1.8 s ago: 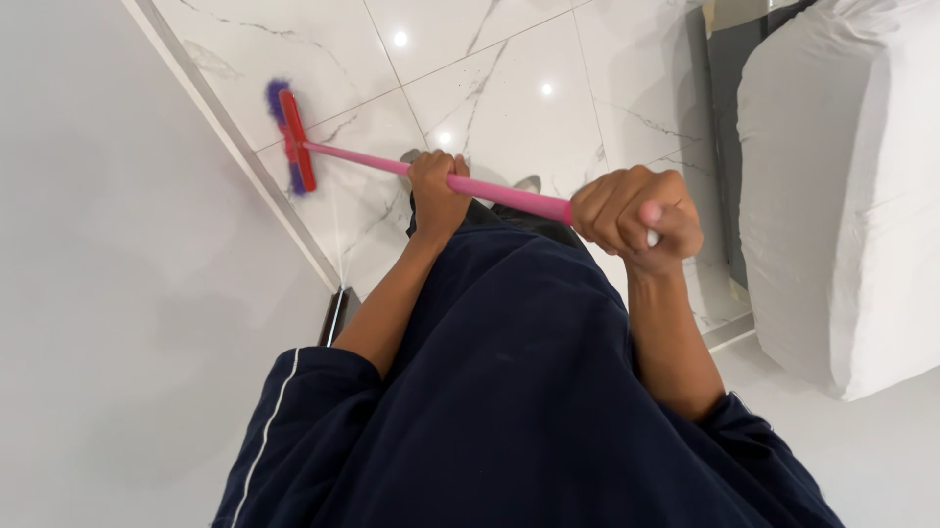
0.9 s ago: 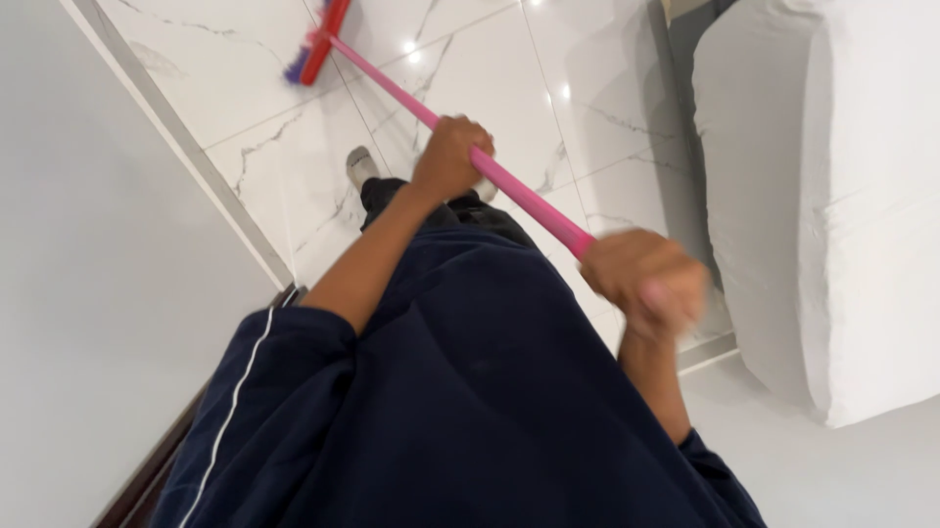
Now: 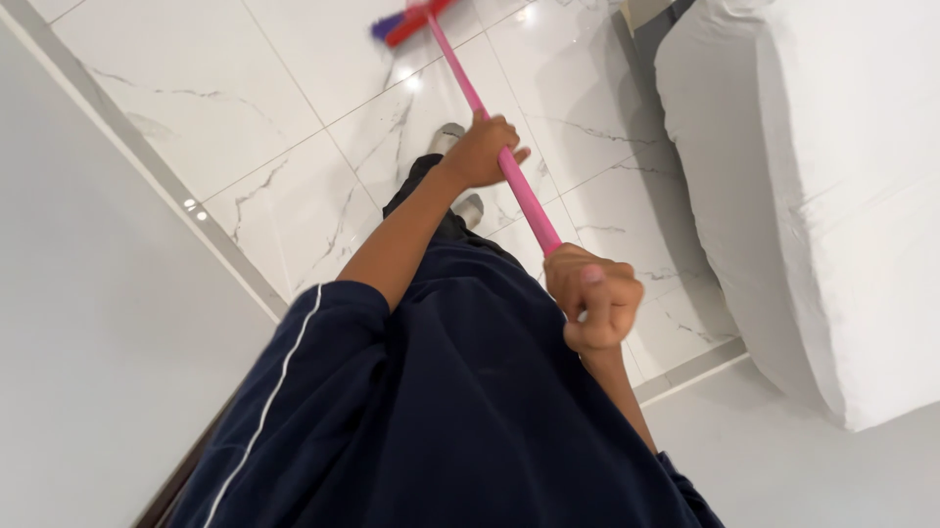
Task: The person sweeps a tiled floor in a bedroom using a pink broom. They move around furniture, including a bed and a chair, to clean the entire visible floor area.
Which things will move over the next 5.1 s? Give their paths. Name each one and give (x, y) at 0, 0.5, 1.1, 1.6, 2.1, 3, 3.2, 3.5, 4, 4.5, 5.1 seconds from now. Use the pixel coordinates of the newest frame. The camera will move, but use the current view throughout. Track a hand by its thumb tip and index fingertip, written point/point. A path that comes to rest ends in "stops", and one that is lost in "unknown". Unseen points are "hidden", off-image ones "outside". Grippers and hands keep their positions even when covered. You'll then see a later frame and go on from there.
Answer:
pink broom with red and purple head: (510, 166) (503, 75) (543, 36) (618, 69) (617, 113) (698, 301) (655, 282) (597, 276) (582, 311) (602, 340) (693, 354)
left hand: (526, 156)/(503, 165) (512, 83)/(494, 101) (556, 84)/(518, 74) (612, 142)/(570, 114) (626, 146)/(579, 139) (685, 305)/(646, 288) (650, 282)/(608, 269) (602, 273)/(555, 264) (593, 305)/(564, 299) (589, 324)/(560, 321) (657, 333)/(629, 326)
right hand: (586, 269)/(578, 319) (676, 196)/(660, 231) (677, 73)/(630, 149) (705, 221)/(732, 260) (789, 148)/(728, 220) (757, 388)/(743, 398) (735, 408)/(715, 407) (700, 443)/(686, 443) (538, 411)/(573, 441) outside (766, 490)/(783, 507)

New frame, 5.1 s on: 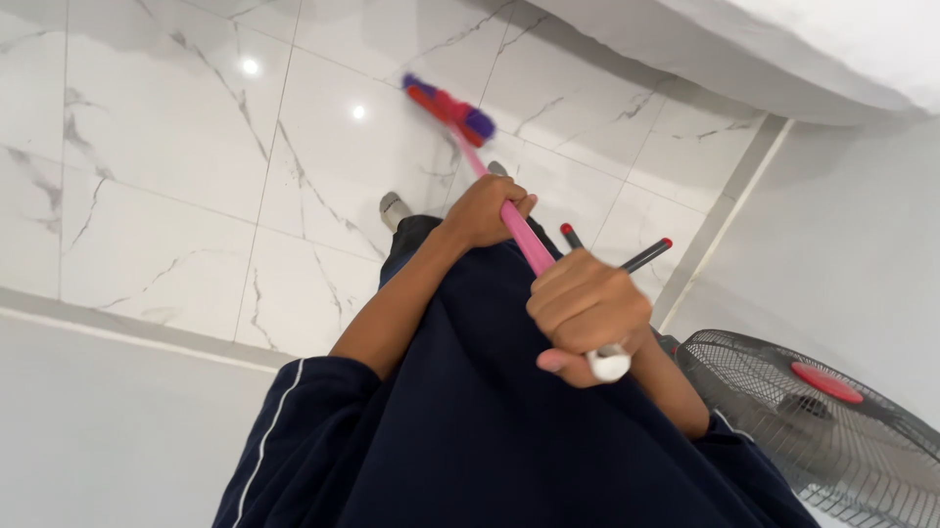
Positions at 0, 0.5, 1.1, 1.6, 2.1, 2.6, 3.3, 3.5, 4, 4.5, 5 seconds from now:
pink broom with red and purple head: (513, 217) (632, 196) (600, 157) (581, 225) (497, 284) (534, 328) (681, 281) (656, 216) (672, 193) (688, 250) (775, 223)
left hand: (534, 202)/(503, 216) (619, 186)/(590, 206) (591, 155)/(563, 169) (600, 205)/(573, 224) (541, 257)/(516, 268) (569, 295)/(540, 306) (645, 273)/(635, 275) (627, 221)/(625, 223) (640, 211)/(633, 201) (620, 272)/(608, 258) (707, 248)/(691, 227)
right hand: (527, 347)/(595, 341) (866, 414)/(911, 371) (671, 295)/(726, 263) (811, 456)/(844, 429) (479, 453)/(529, 433) outside (884, 441)/(837, 437) (847, 344)/(813, 335) (811, 316)/(752, 321) (838, 337)/(765, 403) (857, 280)/(855, 331)

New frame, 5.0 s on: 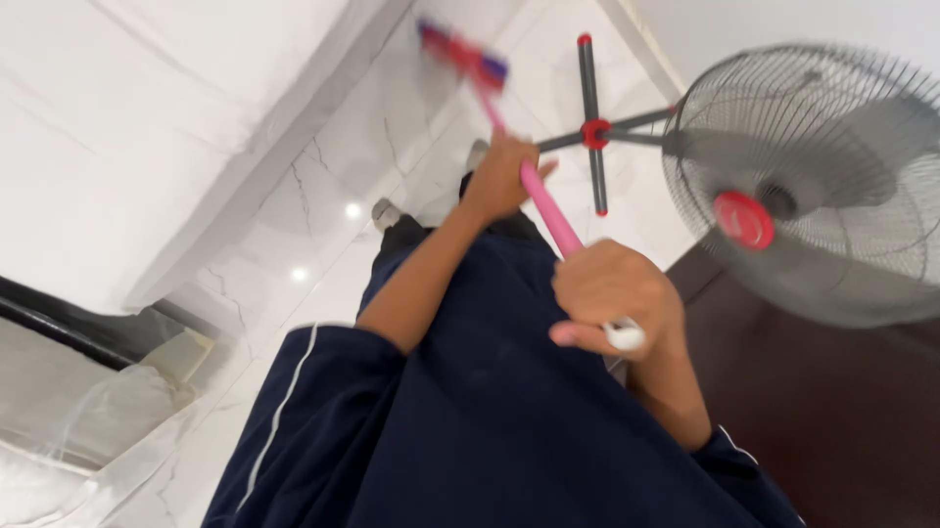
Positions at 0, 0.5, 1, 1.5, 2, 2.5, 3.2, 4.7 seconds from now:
pink broom with red and purple head: (532, 179) (627, 103) (567, 120) (540, 180) (530, 275) (608, 287) (631, 386) (600, 425)
left hand: (554, 168)/(525, 173) (622, 82)/(603, 104) (575, 113)/(550, 123) (563, 170)/(545, 166) (561, 259)/(530, 256) (627, 261)/(598, 247) (643, 326)/(609, 330) (596, 348)/(584, 360)
right hand: (547, 345)/(612, 326) (686, 349)/(752, 317) (583, 237)/(621, 253) (522, 309)/(552, 336) (603, 409)/(602, 433) (645, 413)/(648, 420) (745, 523)/(780, 514) outside/(729, 505)

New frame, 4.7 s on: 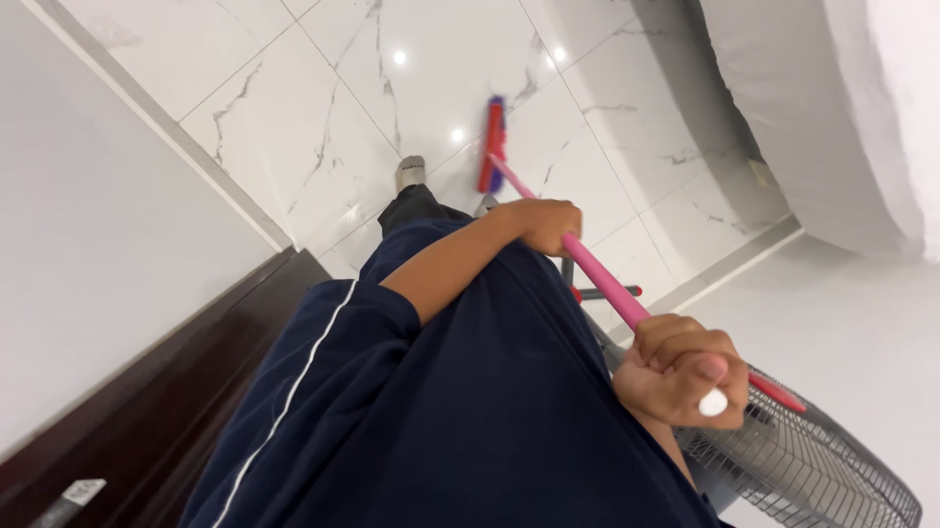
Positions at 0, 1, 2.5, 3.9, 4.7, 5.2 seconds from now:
pink broom with red and purple head: (574, 246) (567, 279) (264, 195) outside outside (252, 32)
left hand: (572, 260)/(549, 247) (563, 262)/(559, 253) (335, 150)/(330, 169) outside/(210, 7) outside/(299, 4) (347, 101)/(317, 99)
right hand: (720, 359)/(684, 371) (731, 501)/(703, 462) (162, 295)/(245, 294) outside outside/(197, 35) (114, 28)/(193, 88)

